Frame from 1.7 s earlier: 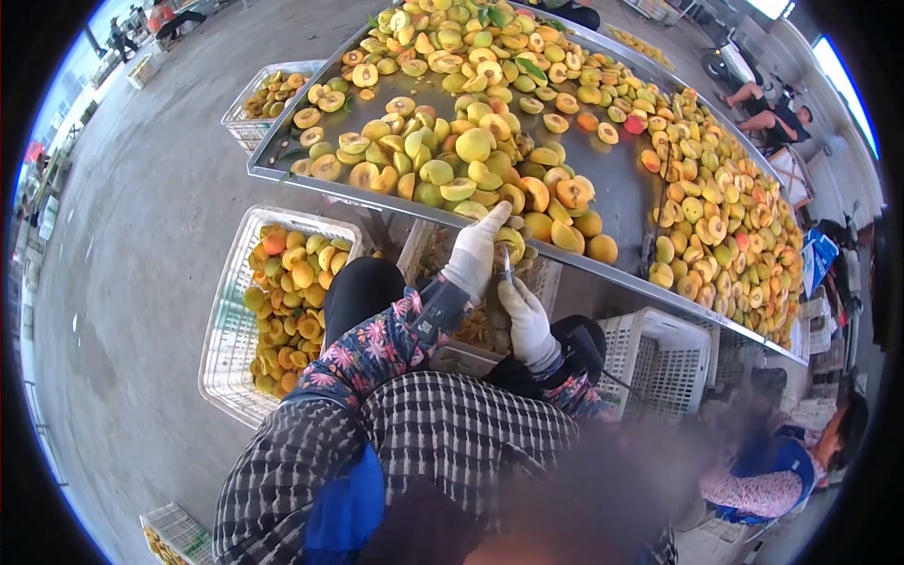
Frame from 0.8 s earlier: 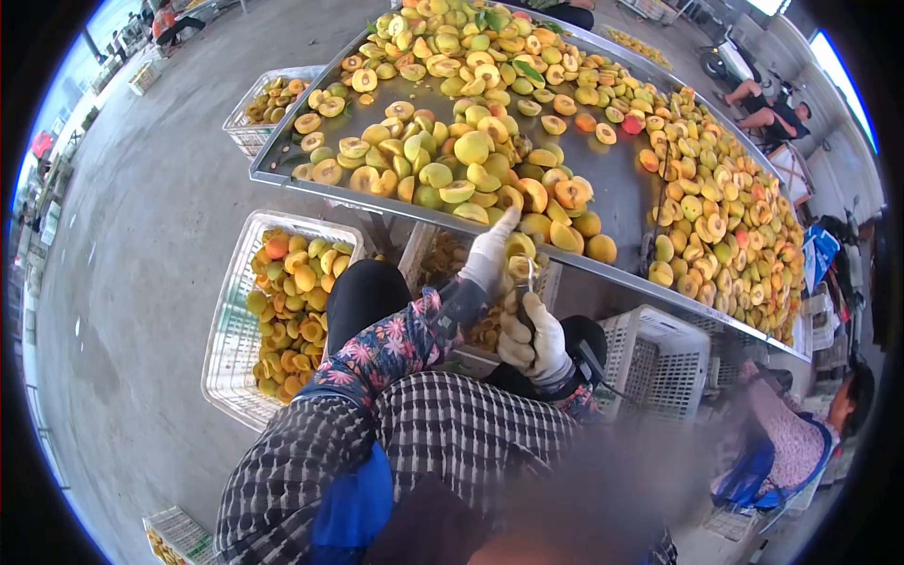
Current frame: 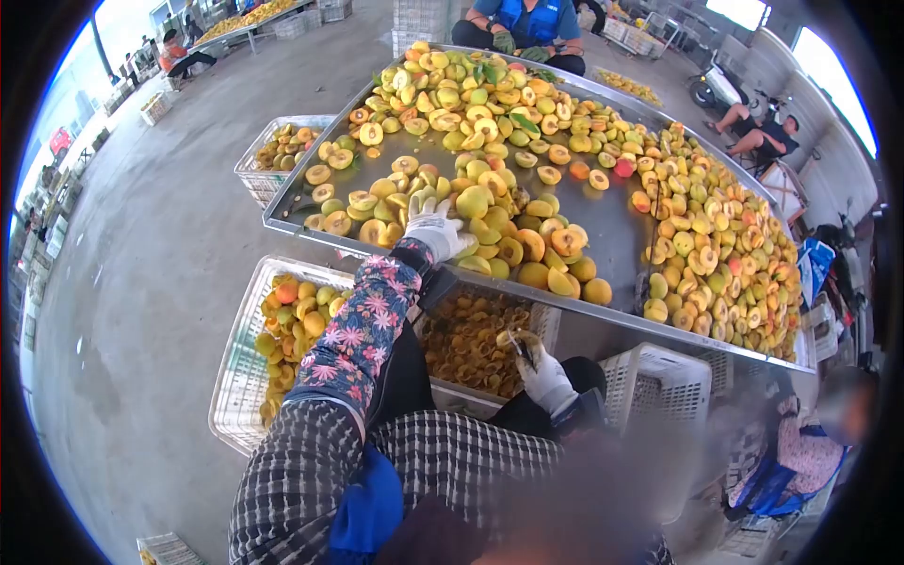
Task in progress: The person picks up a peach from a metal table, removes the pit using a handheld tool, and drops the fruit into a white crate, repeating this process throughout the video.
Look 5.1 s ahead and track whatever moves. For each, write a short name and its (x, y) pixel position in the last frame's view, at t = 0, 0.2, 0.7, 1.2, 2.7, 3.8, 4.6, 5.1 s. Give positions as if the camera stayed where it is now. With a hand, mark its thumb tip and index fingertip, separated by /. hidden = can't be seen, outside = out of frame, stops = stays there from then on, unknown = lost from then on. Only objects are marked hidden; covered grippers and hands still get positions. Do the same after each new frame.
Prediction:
metal pitting tool: (521, 349) (521, 333) (500, 274) (501, 307) (517, 319) (524, 303) (541, 341) (550, 352)
yellow peach half: hidden (461, 237) (479, 255) (490, 274) (511, 303) (490, 286) hidden hidden
orange peach half: (531, 244) (531, 244) (531, 244) (531, 244) (531, 244) (531, 244) (531, 244) (550, 232)
left hand: (472, 241)/(461, 227) (475, 248)/(461, 225) (455, 221)/(485, 225) (465, 235)/(496, 251) (501, 245)/(522, 286) (472, 237)/(497, 261) (457, 237)/(451, 211) (549, 243)/(549, 221)
right hand: (522, 360)/(526, 333) (522, 350)/(528, 323) (498, 300)/(510, 281) (497, 317)/(505, 297) (515, 332)/(506, 341) (517, 324)/(517, 319) (536, 350)/(546, 341) (543, 356)/(550, 351)

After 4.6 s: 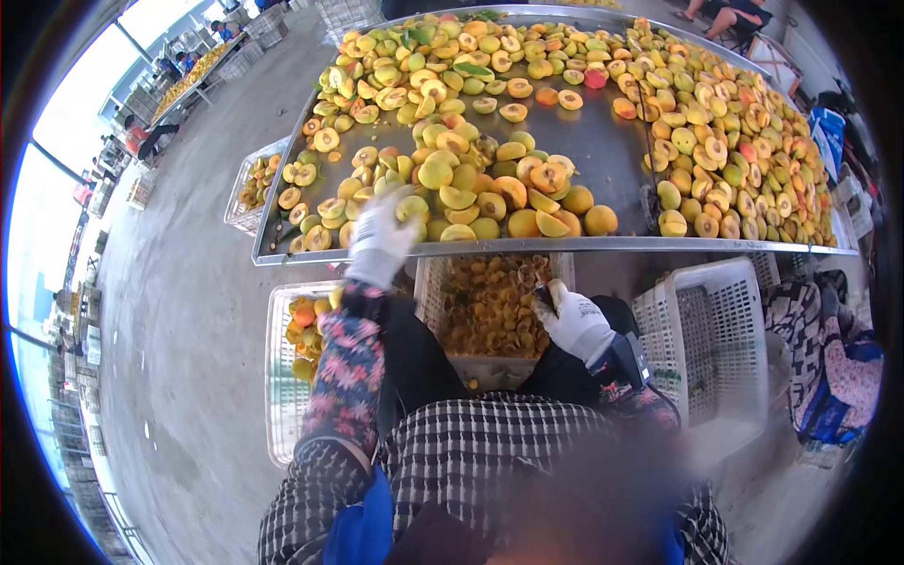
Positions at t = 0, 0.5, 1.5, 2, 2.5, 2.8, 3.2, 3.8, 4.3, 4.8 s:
metal pitting tool: (544, 295) (555, 305) (500, 272) (499, 273) (495, 278) (495, 271) (498, 276) (508, 282) (509, 287) (525, 310)
orange peach half: (510, 192) (520, 173) (484, 244) (486, 248) (485, 252) (484, 248) (487, 252) (498, 255) (509, 252) hidden
left hand: (417, 215)/(404, 190) (521, 186)/(515, 162) (461, 213)/(482, 213) (461, 228)/(478, 220) (457, 233)/(478, 225) (460, 235)/(476, 224) (461, 234)/(480, 226) (482, 224)/(506, 234) (499, 222)/(516, 230) (376, 234)/(353, 221)
right hand: (540, 307)/(551, 293) (546, 313)/(555, 304) (495, 294)/(500, 268) (493, 292)/(487, 274) (491, 295)/(492, 281) (497, 286)/(491, 281) (496, 292)/(499, 279) (512, 284)/(500, 307) (518, 287)/(505, 309) (526, 328)/(527, 316)

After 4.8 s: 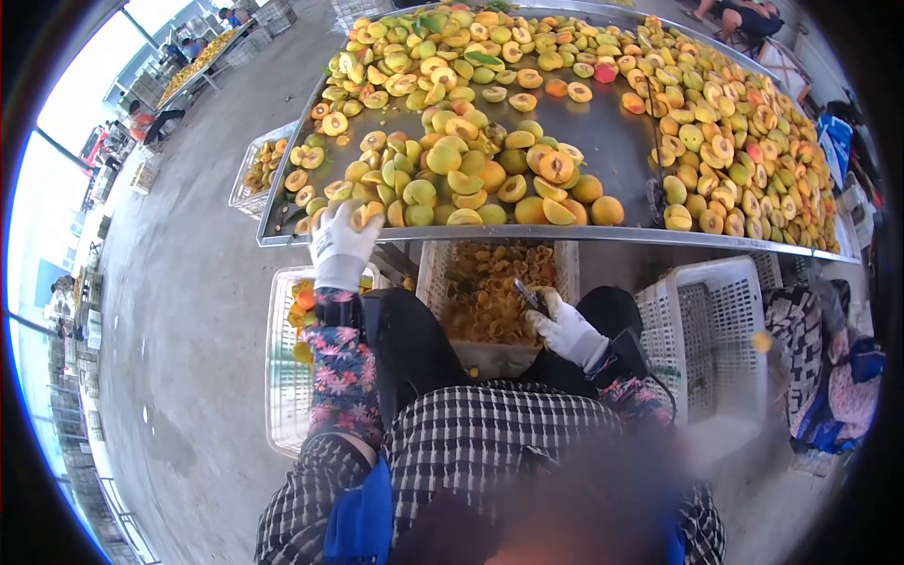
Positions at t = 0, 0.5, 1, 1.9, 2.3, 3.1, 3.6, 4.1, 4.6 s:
metal pitting tool: (530, 297) (524, 296) (492, 234) (507, 269) (500, 276) (513, 277) (538, 298) (523, 272) (496, 243)
yellow peach half: hidden (455, 173) (473, 215) (485, 246) (488, 251) (512, 256) hidden hidden hidden
yellow-orange peach half: hidden hidden hidden (443, 178) (443, 178) (443, 178) (443, 178) (446, 174) (479, 222)
left hand: (383, 215)/(361, 203) (474, 180)/(451, 153) (432, 193)/(464, 180) (454, 201)/(489, 218) (464, 202)/(493, 221) (509, 212)/(523, 234) (393, 203)/(365, 184) (445, 161)/(447, 153) (436, 183)/(484, 191)
right hand: (530, 315)/(532, 302) (524, 310)/(525, 304) (493, 256)/(505, 236) (505, 292)/(513, 264) (496, 295)/(499, 272) (509, 294)/(506, 302) (540, 318)/(548, 305) (524, 294)/(529, 273) (498, 261)/(509, 238)

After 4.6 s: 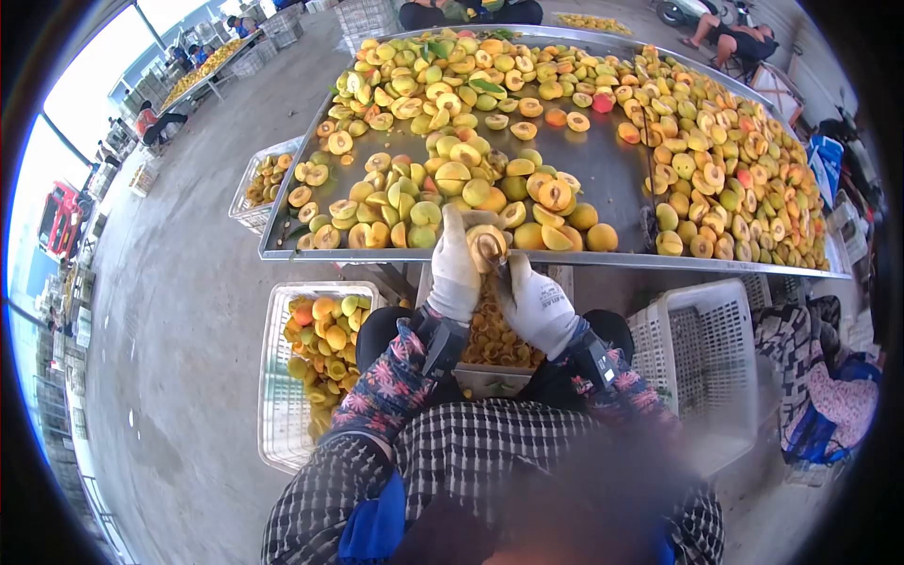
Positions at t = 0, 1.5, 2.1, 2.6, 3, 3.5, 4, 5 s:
metal pitting tool: (499, 266) (511, 291) (507, 292) (527, 314) (518, 320) (516, 318) (493, 237) (496, 255)
yellow-orange peach half: (484, 246) (499, 272) (504, 274) hidden hidden hidden hidden hidden
left hand: (446, 207)/(489, 217) (481, 224)/(511, 249) (500, 230)/(515, 257) (444, 240)/(441, 248) (459, 213)/(440, 216) (481, 212)/(469, 194) (442, 189)/(478, 187) (447, 211)/(488, 202)
right hand: (500, 283)/(511, 262) (510, 309)/(506, 295) (511, 298)/(501, 315) (534, 320)/(523, 335) (523, 336)/(527, 312) (518, 335)/(525, 317) (495, 260)/(508, 242) (490, 278)/(502, 256)

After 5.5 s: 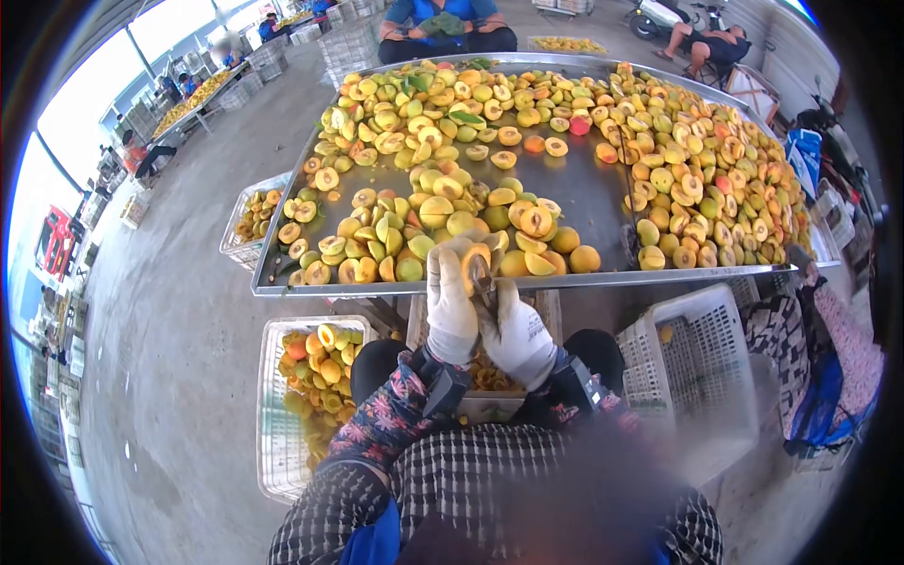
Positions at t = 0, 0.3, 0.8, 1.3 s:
metal pitting tool: (484, 287) (487, 302) (492, 312) (499, 327)
orange peach half: (476, 266) (475, 281) (476, 297) (467, 295)
left hand: (439, 250)/(472, 236) (439, 243)/(485, 256) (448, 245)/(493, 279) (434, 258)/(458, 272)
right hand: (477, 311)/(489, 287) (490, 323)/(492, 294) (491, 333)/(487, 320) (506, 331)/(493, 346)

